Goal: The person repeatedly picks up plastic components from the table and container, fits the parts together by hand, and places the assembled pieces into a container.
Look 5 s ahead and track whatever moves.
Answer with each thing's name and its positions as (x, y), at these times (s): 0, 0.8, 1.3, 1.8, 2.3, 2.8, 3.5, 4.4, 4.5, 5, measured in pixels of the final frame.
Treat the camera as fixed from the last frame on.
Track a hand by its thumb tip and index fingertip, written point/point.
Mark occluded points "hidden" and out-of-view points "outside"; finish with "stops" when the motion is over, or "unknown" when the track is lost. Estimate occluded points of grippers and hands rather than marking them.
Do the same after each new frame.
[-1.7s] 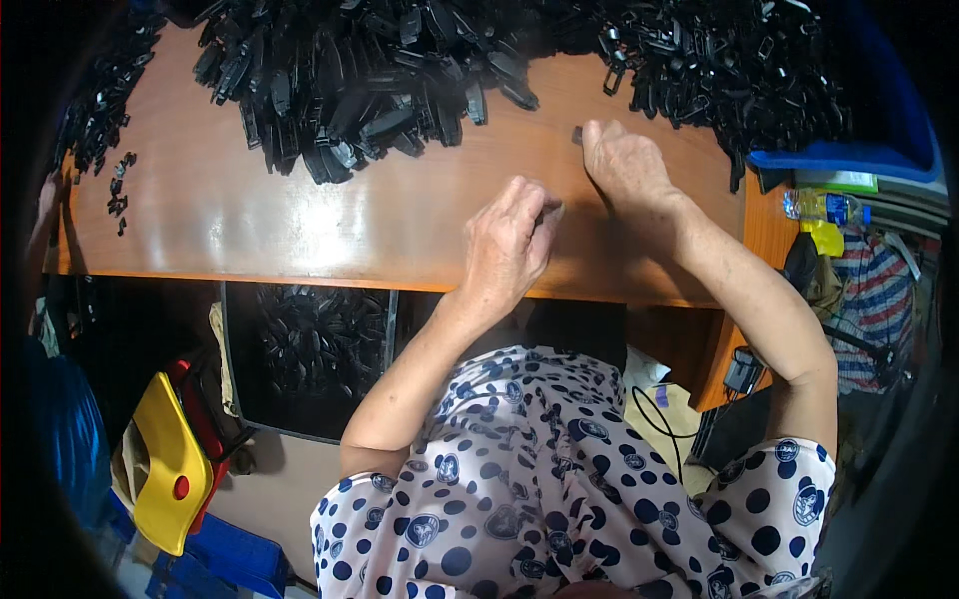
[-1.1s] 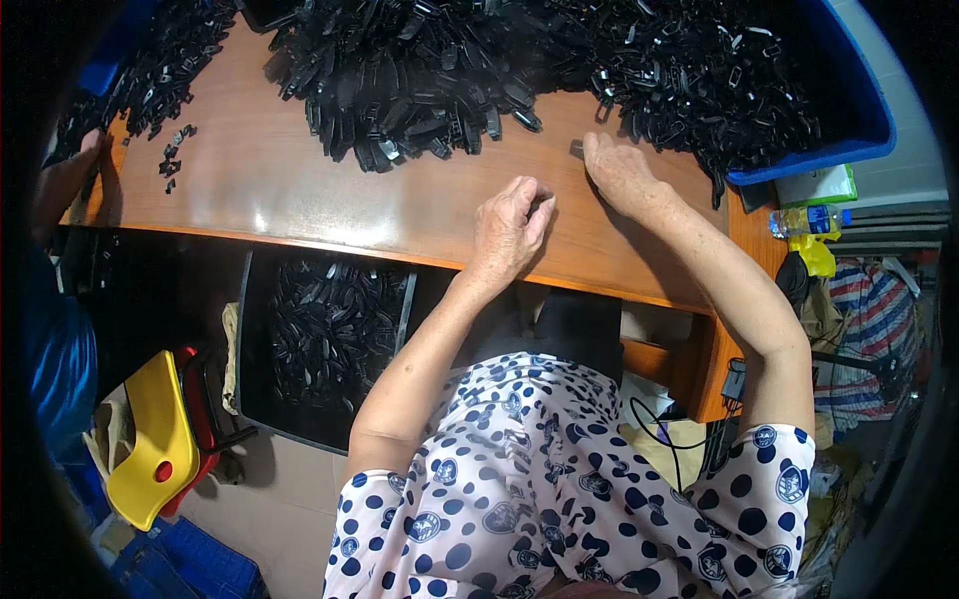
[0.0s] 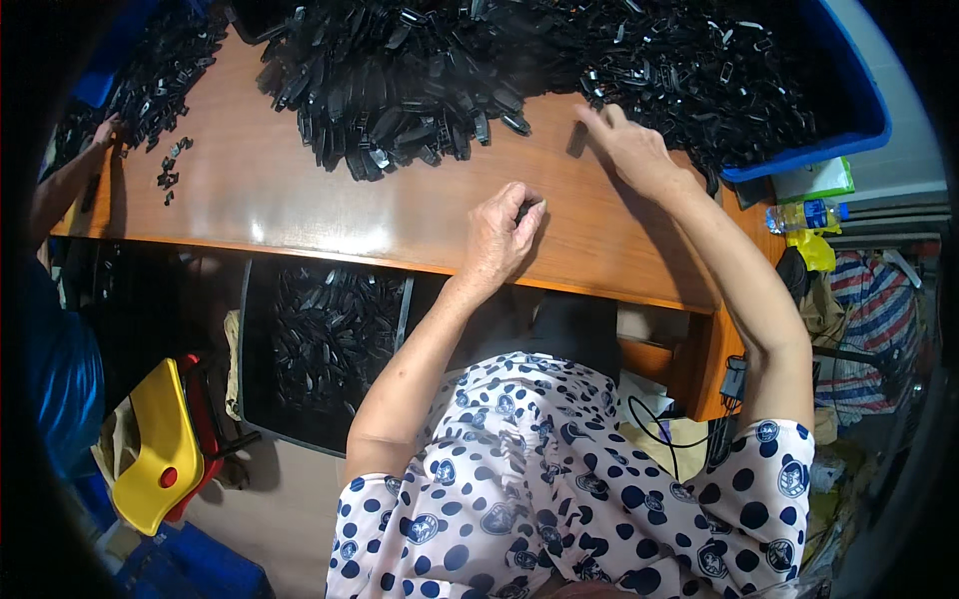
black plastic buckle body: (514, 123) (514, 123) (514, 123) (514, 123) (514, 123) (514, 123) (517, 124) (516, 201) (534, 209) (558, 237)
black plastic buckle frame: hidden hidden hidden hidden (593, 111) (593, 111) (593, 115) (561, 190) (557, 210) (574, 238)
left hand: (540, 208)/(534, 206) (544, 207)/(537, 205) (545, 211)/(539, 208) (545, 208)/(536, 207) (547, 214)/(540, 212) (417, 309)/(416, 305) (502, 153)/(520, 137) (526, 206)/(520, 190) (537, 215)/(531, 203) (572, 252)/(564, 215)
right hand: (611, 144)/(584, 116) (600, 148)/(602, 134) (592, 144)/(592, 131) (602, 142)/(598, 130) (607, 151)/(599, 138) (516, 228)/(513, 192) (620, 115)/(605, 102) (583, 196)/(564, 181) (578, 214)/(558, 200) (602, 244)/(587, 226)

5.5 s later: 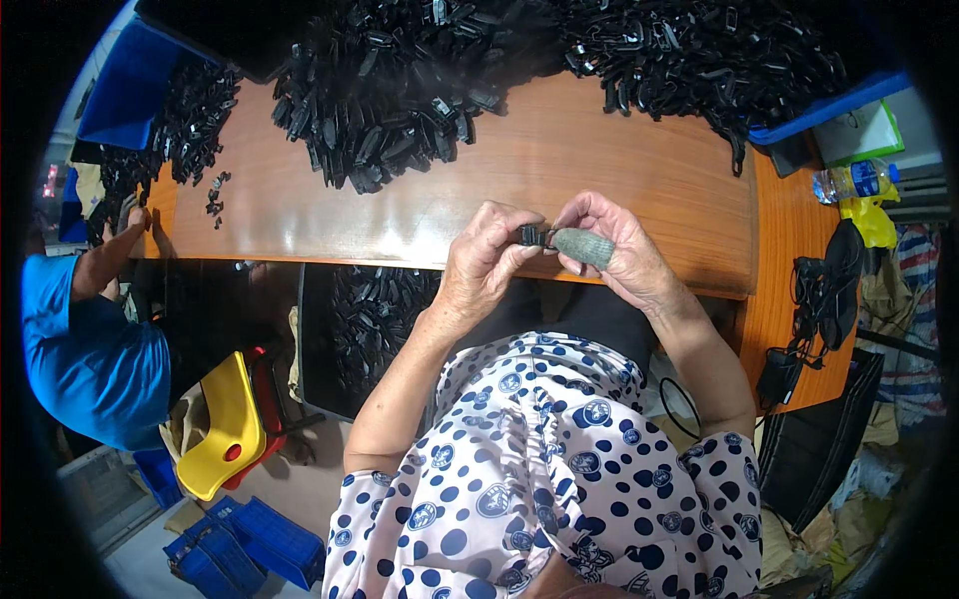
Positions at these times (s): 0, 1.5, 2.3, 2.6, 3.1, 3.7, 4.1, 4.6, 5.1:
black plastic buckle body: (529, 235) (454, 195) hidden hidden hidden hidden hidden hidden hidden
black plastic buckle frame: (545, 237) (455, 197) hidden hidden hidden hidden hidden hidden hidden
black plastic buckle body: hidden hidden (472, 176) (502, 184) (519, 225) (531, 297) (520, 319) (491, 302) (469, 320)
black plastic buckle frame: hidden hidden (624, 127) (595, 143) (538, 223) (539, 296) (525, 316) (495, 300) (472, 318)
left hand: (535, 245)/(536, 221) (466, 189)/(474, 185) (477, 186)/(479, 169) (514, 195)/(512, 172) (528, 236)/(529, 211) (528, 314)/(522, 290) (515, 336)/(519, 320) (489, 319)/(494, 299) (472, 330)/(488, 316)
right hand: (563, 240)/(560, 223) (530, 212)/(523, 163) (623, 145)/(619, 130) (613, 152)/(603, 136) (559, 233)/(546, 212) (546, 291)/(551, 284) (530, 313)/(532, 308) (482, 295)/(480, 287) (454, 294)/(453, 301)

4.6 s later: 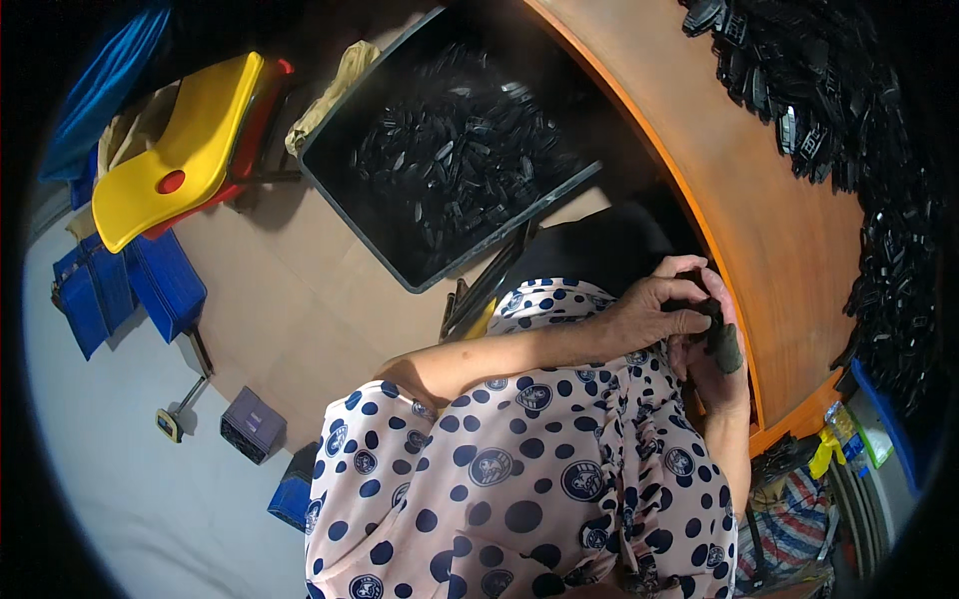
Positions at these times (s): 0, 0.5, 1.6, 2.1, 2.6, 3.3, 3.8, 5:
black plastic buckle body: (706, 310) (683, 310) hidden hidden hidden hidden hidden hidden
black plastic buckle frame: (712, 314) (689, 313) hidden hidden hidden hidden hidden hidden
left hand: (698, 328)/(706, 308) (687, 329)/(696, 321) (452, 129)/(426, 113) (537, 126)/(513, 100) (568, 159)/(563, 134) (511, 84)/(474, 69) (484, 146)/(466, 119) (579, 57)/(562, 49)
right hand: (713, 303)/(694, 274) (703, 282)/(673, 268) (754, 243)/(759, 223) (751, 237)/(757, 224) (749, 237)/(756, 224) (745, 248)/(756, 234) (746, 242)/(754, 231) (747, 238)/(753, 226)

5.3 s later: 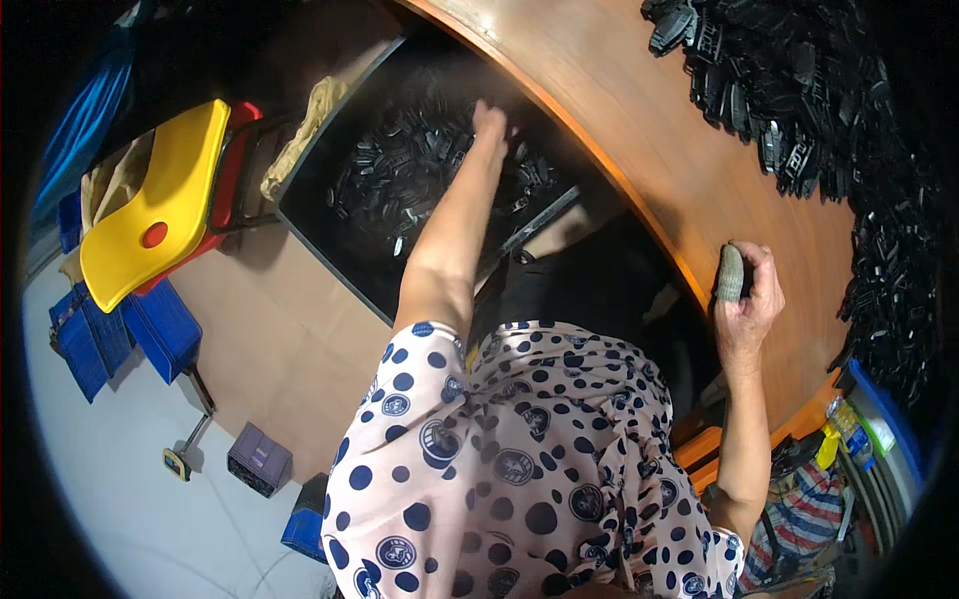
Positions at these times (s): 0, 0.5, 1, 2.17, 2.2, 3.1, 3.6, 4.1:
black plastic bin of parts: (423, 180) (424, 193) (424, 182) (473, 224) stops
black plastic buckle body: hidden hidden hidden hidden hidden hidden (805, 261) (798, 313)
black plastic buckle frame: hidden hidden hidden hidden hidden (836, 279) (816, 310) (814, 350)
left hand: (506, 94)/(501, 90) (518, 212)/(513, 215) (558, 179)/(555, 174) (498, 150)/(499, 141) (493, 165)/(495, 154) (817, 177)/(822, 177) (804, 274)/(813, 241) (792, 329)/(803, 302)
right hand: (730, 257)/(739, 247) (737, 230)/(745, 227) (733, 234)/(747, 237) (731, 248)/(745, 238) (738, 247)/(752, 237) (826, 297)/(836, 297) (819, 323)/(822, 307) (818, 365)/(819, 347)

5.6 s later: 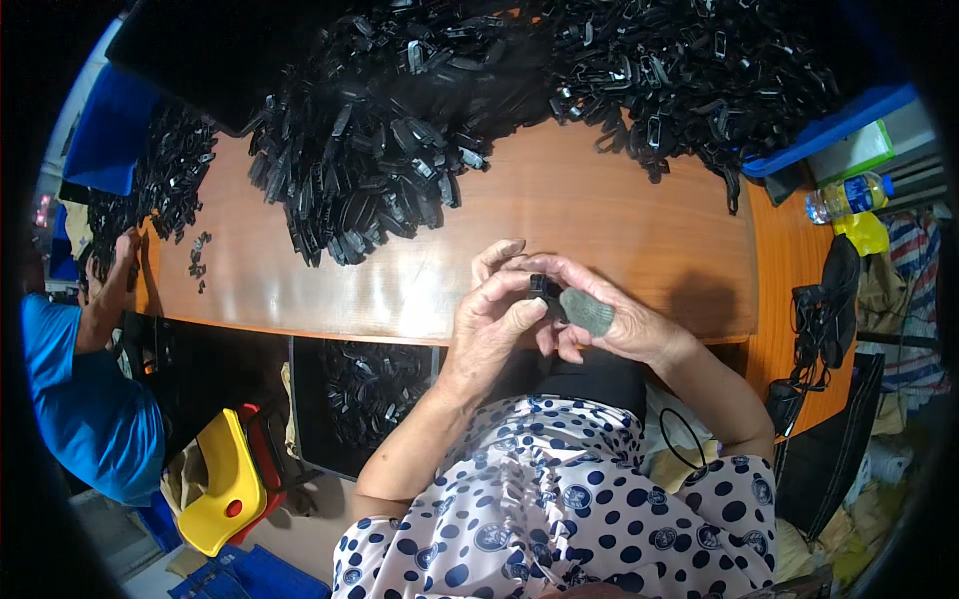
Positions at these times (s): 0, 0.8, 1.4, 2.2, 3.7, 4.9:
black plastic buckle body: hidden hidden (521, 110) (548, 222) (569, 272) hidden
black plastic buckle frame: hidden hidden hidden (576, 208) (580, 278) hidden
black plastic buckle body: hidden hidden hidden (544, 151) (544, 151) (553, 237)
black plastic buckle frame: hidden hidden hidden hidden (589, 215) (585, 238)
left hand: (542, 305)/(538, 281) (513, 149)/(516, 139) (521, 123)/(513, 103) (555, 240)/(546, 219) (584, 284)/(584, 268) (559, 252)/(551, 234)
right hand: (556, 313)/(529, 274) (624, 185)/(611, 155) (603, 142)/(590, 121) (597, 197)/(583, 181) (596, 281)/(557, 241) (612, 236)/(603, 223)

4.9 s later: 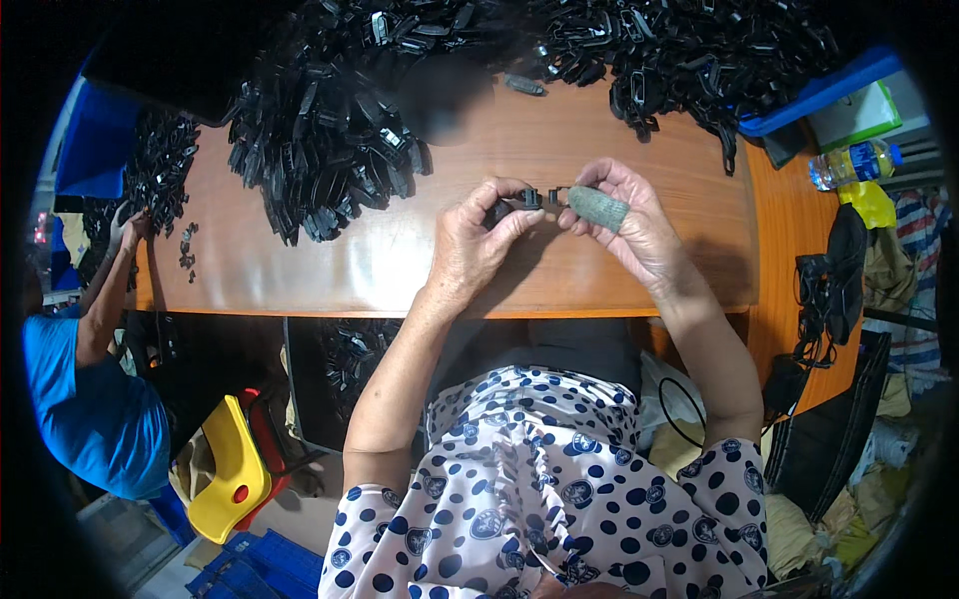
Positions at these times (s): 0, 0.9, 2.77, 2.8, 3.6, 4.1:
black plastic buckle body: (526, 199) (529, 252) hidden hidden hidden hidden
black plastic buckle frame: (557, 198) (549, 248) hidden hidden hidden hidden
black plastic buckle body: (526, 85) (526, 85) (389, 350) (383, 351) hidden hidden
black plastic buckle body: hidden hidden hidden hidden (270, 201) (307, 267)
black plastic buckle frame: hidden hidden hidden hidden (513, 80) (504, 182)
left hand: (535, 215)/(526, 196) (556, 268)/(548, 250) (367, 361)/(366, 354) (360, 364)/(359, 358) (295, 234)/(281, 210) (314, 264)/(303, 248)
right hand: (589, 195)/(580, 182) (569, 249)/(551, 244) (388, 367)/(375, 355) (384, 370)/(370, 355) (530, 93)/(524, 71) (514, 130)/(503, 80)

